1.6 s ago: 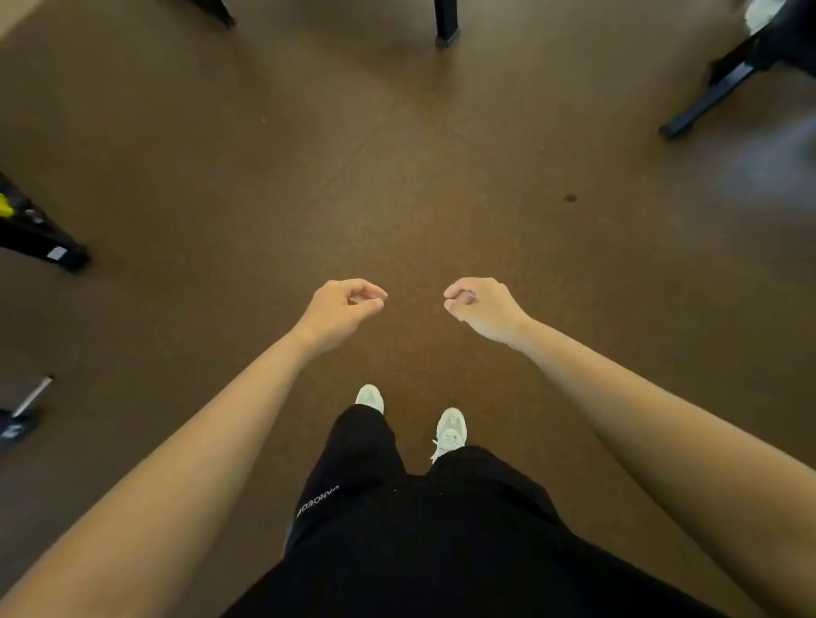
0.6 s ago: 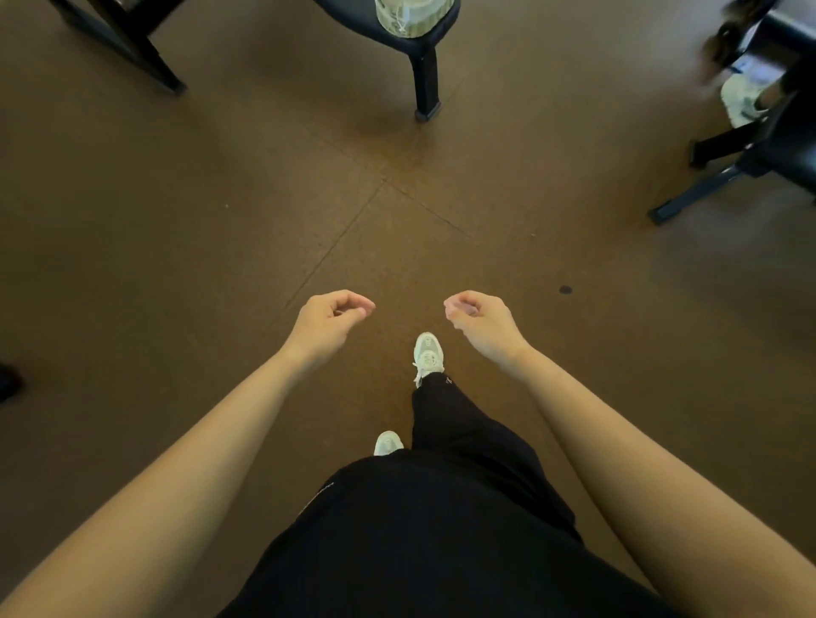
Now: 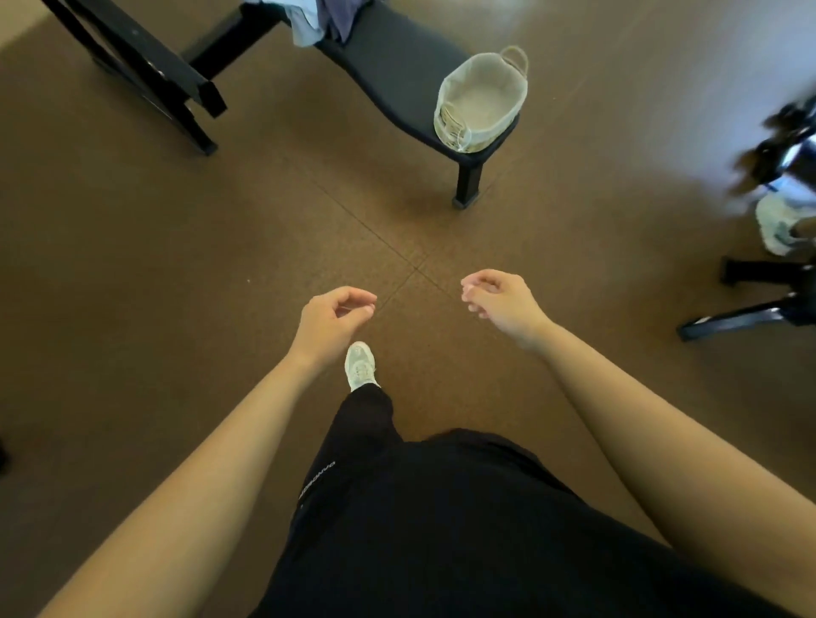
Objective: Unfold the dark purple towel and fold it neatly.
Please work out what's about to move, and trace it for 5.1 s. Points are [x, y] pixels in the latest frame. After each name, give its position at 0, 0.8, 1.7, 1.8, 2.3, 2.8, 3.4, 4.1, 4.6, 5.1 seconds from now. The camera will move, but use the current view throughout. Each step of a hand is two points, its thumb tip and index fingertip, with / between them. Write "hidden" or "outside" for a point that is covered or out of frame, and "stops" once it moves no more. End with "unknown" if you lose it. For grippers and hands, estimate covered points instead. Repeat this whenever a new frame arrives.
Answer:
dark purple towel: [344, 15] [344, 15] [344, 15] [344, 15] [345, 12] outside outside outside outside outside
left hand: [368, 313]/[376, 306] outside outside outside outside outside outside outside outside outside
right hand: [468, 290]/[461, 290] outside/[375, 1] outside outside outside outside outside outside outside outside

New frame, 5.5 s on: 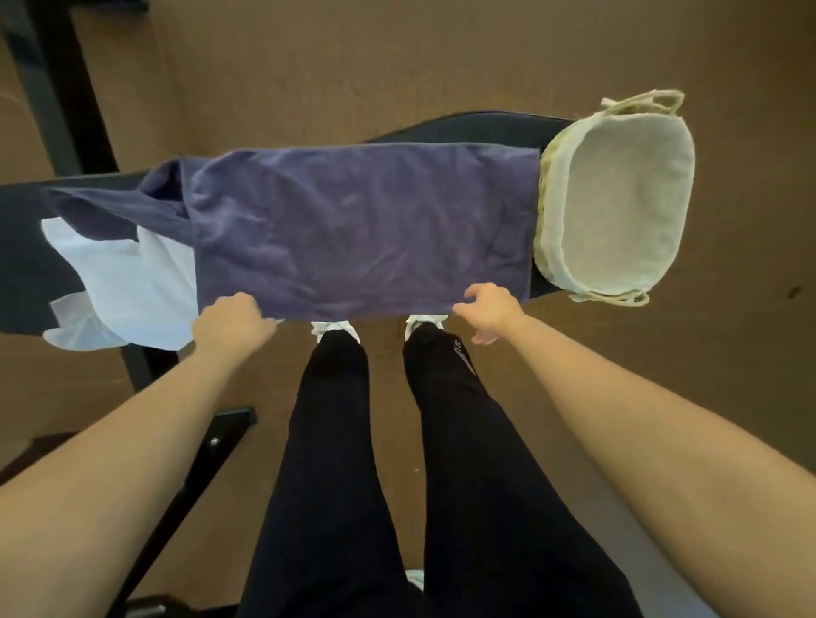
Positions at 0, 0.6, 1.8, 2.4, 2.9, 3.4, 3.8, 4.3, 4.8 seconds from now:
dark purple towel: [366, 229] [368, 224] [361, 226] [401, 224] [437, 226] [466, 239] [475, 226] [457, 217] [439, 234]
left hand: [272, 318]/[256, 327] [319, 295]/[324, 261] [224, 309]/[239, 292] [256, 224]/[264, 229] [343, 174]/[360, 163] [489, 187]/[502, 167] [537, 201]/[557, 176] [402, 284]/[364, 273] [364, 300]/[357, 308]
right hand: [455, 309]/[464, 299] [377, 276]/[375, 206] [232, 280]/[233, 280] [297, 289]/[290, 279] [369, 295]/[371, 288] [507, 305]/[506, 303] [537, 299]/[538, 298] [518, 288]/[530, 287] [496, 310]/[505, 305]

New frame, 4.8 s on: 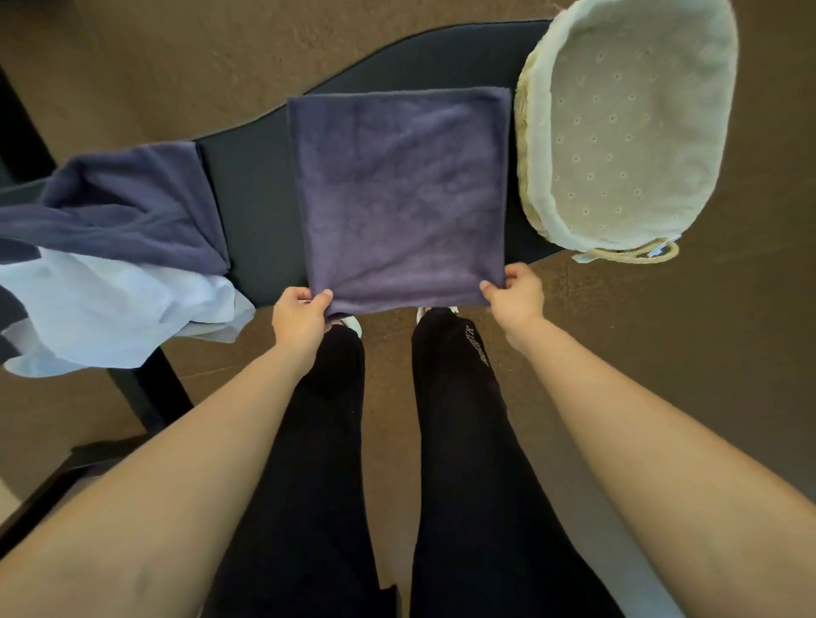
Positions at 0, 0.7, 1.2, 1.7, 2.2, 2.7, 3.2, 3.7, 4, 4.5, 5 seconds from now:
dark purple towel: [402, 200] [370, 185] [371, 173] [378, 190] [370, 198] [359, 188] [398, 187] [404, 181] [392, 188] [382, 206] [400, 205]
left hand: [325, 291]/[318, 302] [252, 188]/[255, 181] [266, 164]/[243, 151] [303, 209]/[291, 216] [297, 198]/[292, 196] [311, 193]/[295, 183] [381, 225]/[372, 174] [406, 232]/[382, 158] [384, 213]/[329, 174] [367, 225]/[339, 203] [409, 223]/[390, 202]
right hand: [484, 284]/[495, 276] [473, 213]/[469, 206] [447, 174]/[467, 151] [458, 240]/[456, 178] [377, 238]/[372, 158] [340, 177]/[348, 166] [423, 188]/[419, 157] [416, 215]/[418, 140] [403, 231]/[405, 145] [408, 234]/[408, 179] [418, 240]/[416, 192]

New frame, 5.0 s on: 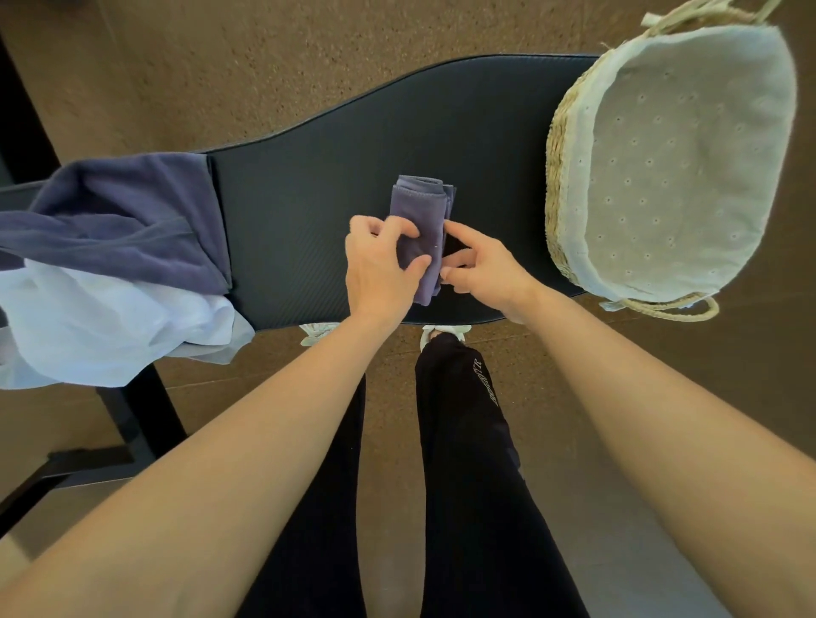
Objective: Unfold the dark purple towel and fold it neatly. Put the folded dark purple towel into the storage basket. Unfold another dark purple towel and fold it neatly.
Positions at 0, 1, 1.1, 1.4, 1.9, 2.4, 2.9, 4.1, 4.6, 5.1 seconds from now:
dark purple towel: [421, 236] [565, 236] [612, 221] [671, 150] [634, 114] [652, 113] [634, 97] [660, 107] stops
dark purple towel: [127, 220] [127, 220] [127, 220] [127, 220] [127, 220] [127, 220] [127, 220] [127, 220] [104, 216] [91, 208]
left hand: [428, 255]/[410, 231] [557, 274]/[546, 232] [607, 250]/[592, 198] [672, 149]/[652, 105] [609, 120]/[635, 81] [603, 115]/[607, 107] [592, 117]/[615, 96] [139, 328]/[92, 312] [66, 279]/[56, 278] [83, 260]/[68, 265]
right hand: [437, 274]/[438, 223] [619, 237]/[617, 207] [677, 224]/[678, 200] [718, 159]/[720, 142] [677, 107]/[687, 106] [708, 141]/[728, 131] [606, 118]/[665, 81] [210, 317]/[207, 290] [118, 271]/[120, 266] [75, 237]/[106, 239]

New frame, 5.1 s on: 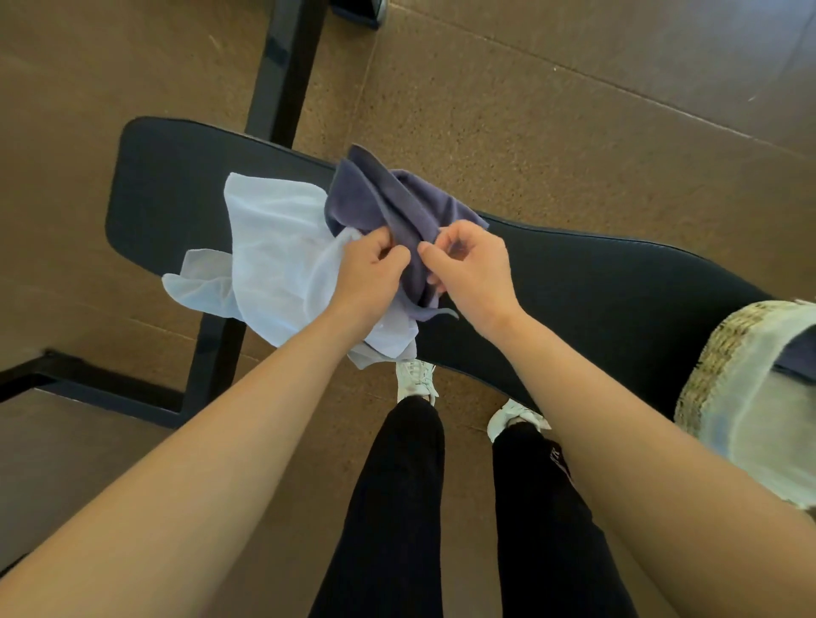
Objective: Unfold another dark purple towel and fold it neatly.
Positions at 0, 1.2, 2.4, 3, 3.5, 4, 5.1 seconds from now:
dark purple towel: [395, 217] [488, 282] [523, 309] [503, 308] [516, 302] [540, 307] [554, 314]
left hand: [395, 259]/[402, 264] [471, 371]/[475, 343] [352, 383]/[357, 365] [509, 339]/[519, 303] [546, 356]/[550, 306] [395, 291]/[361, 260] [405, 256]/[414, 244]
right hand: [423, 248]/[434, 258] [512, 390]/[526, 369] [580, 421]/[576, 402] [666, 290]/[681, 274] [695, 274]/[708, 253] [474, 363]/[496, 305] [398, 335]/[391, 325]

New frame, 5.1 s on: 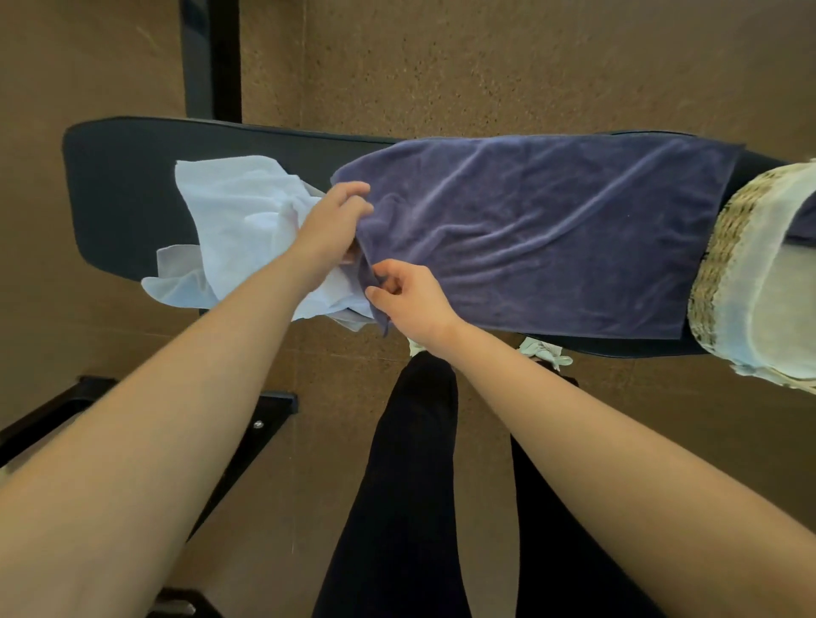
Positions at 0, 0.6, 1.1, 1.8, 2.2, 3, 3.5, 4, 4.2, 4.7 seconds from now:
dark purple towel: [535, 233] [581, 235] [632, 243] [617, 228] [603, 235] [568, 243] [555, 257] [565, 230] [565, 222] [551, 225]
left hand: [363, 205]/[371, 191] [469, 129]/[476, 90] [700, 166]/[702, 132] [568, 298]/[579, 277] [492, 328]/[500, 294] [475, 313]/[465, 320] [446, 302]/[434, 296] [473, 191]/[475, 195] [458, 176]/[460, 179] [487, 221]/[456, 221]
right hand: [373, 288]/[365, 280] [484, 312]/[484, 312] [667, 338]/[664, 337] [637, 336]/[647, 311] [604, 349]/[614, 316] [609, 339]/[618, 343] [632, 336]/[648, 322] [680, 210]/[665, 213] [698, 176]/[683, 187] [614, 273]/[627, 230]

